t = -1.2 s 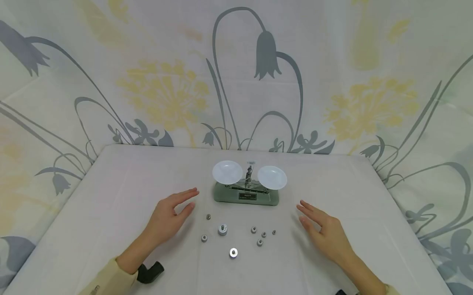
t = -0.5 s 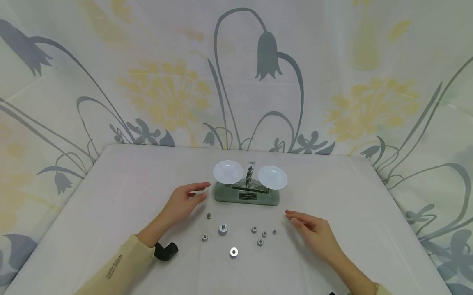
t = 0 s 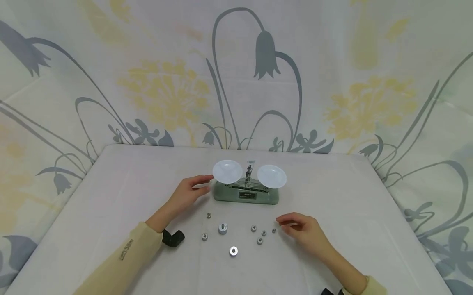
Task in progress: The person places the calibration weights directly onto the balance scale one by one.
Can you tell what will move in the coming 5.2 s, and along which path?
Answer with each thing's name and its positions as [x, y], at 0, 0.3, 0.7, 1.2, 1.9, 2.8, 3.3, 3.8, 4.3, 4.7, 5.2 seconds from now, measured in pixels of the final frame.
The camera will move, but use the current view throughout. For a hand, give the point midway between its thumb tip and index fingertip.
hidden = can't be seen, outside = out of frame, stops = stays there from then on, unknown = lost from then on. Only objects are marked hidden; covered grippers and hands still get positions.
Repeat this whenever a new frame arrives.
tiny silver calibration weight: [273, 230] [273, 230] [273, 230] [273, 231] [273, 231] [278, 227] [282, 219] [285, 204] [282, 189] [279, 181] [275, 173]
left hand: [214, 183] [217, 183] [220, 188] stops
right hand: [280, 223] [278, 227] [274, 230] [274, 231] [274, 230] [277, 228] [282, 220] [285, 205] [282, 191] [279, 183] [276, 174]

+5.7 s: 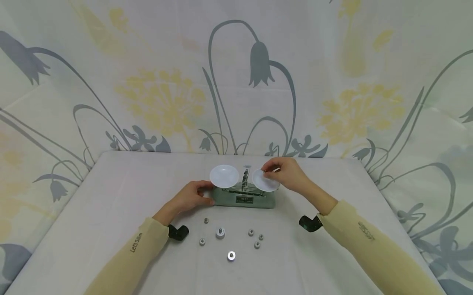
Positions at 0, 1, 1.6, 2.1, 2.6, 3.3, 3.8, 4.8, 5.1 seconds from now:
right hand: [265, 173] [261, 177] [262, 176] [267, 176] [275, 182] [278, 205] [269, 221] [263, 235] [262, 238]

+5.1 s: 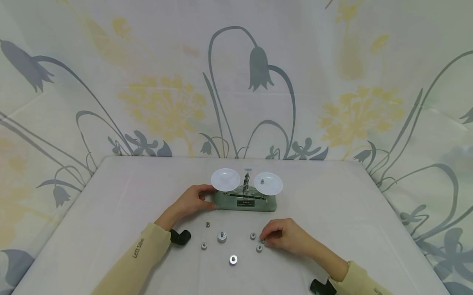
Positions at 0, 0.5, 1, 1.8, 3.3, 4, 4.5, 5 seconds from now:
small silver calibration weight: [262, 240] [263, 240] [264, 240] [267, 236] [274, 217] [277, 201] [276, 192] [274, 182]
right hand: [264, 241] [263, 242] [263, 242] [267, 236] [275, 216] [278, 202] [278, 194] [276, 184]

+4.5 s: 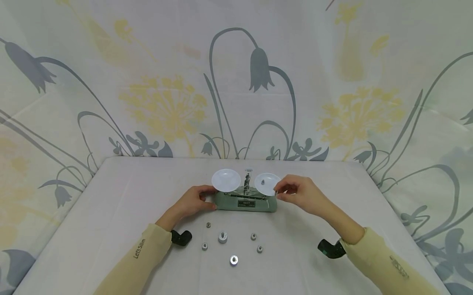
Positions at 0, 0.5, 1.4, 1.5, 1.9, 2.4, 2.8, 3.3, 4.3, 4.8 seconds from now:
small silver calibration weight: [276, 193] [275, 183] [267, 183] stops
right hand: [278, 194] [276, 185] [270, 182] [270, 182] [269, 183] [273, 180] [276, 181] [279, 188] [276, 216] [272, 228]

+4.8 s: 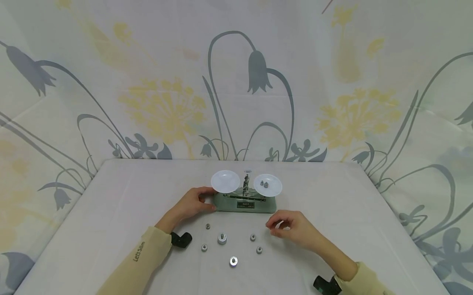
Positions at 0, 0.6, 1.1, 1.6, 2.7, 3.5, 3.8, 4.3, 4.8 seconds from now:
medium silver calibration weight: [259, 250] [259, 250] [259, 250] [259, 249] [261, 247] [271, 219] [276, 209] [277, 196] [277, 187]
right hand: [271, 228] [265, 239] [262, 246] [260, 250] [262, 246] [272, 220] [276, 209] [279, 197] [279, 187]

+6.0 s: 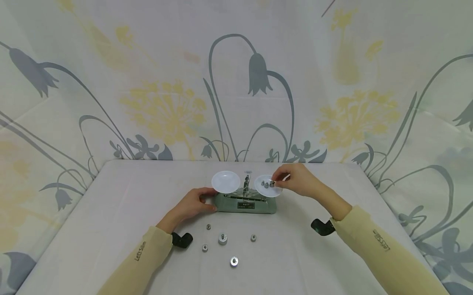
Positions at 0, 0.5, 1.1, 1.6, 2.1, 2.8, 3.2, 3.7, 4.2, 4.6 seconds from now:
right hand: [276, 183] [280, 183] [282, 191] [277, 200] [273, 207] [261, 226] [258, 235] [255, 238] stops

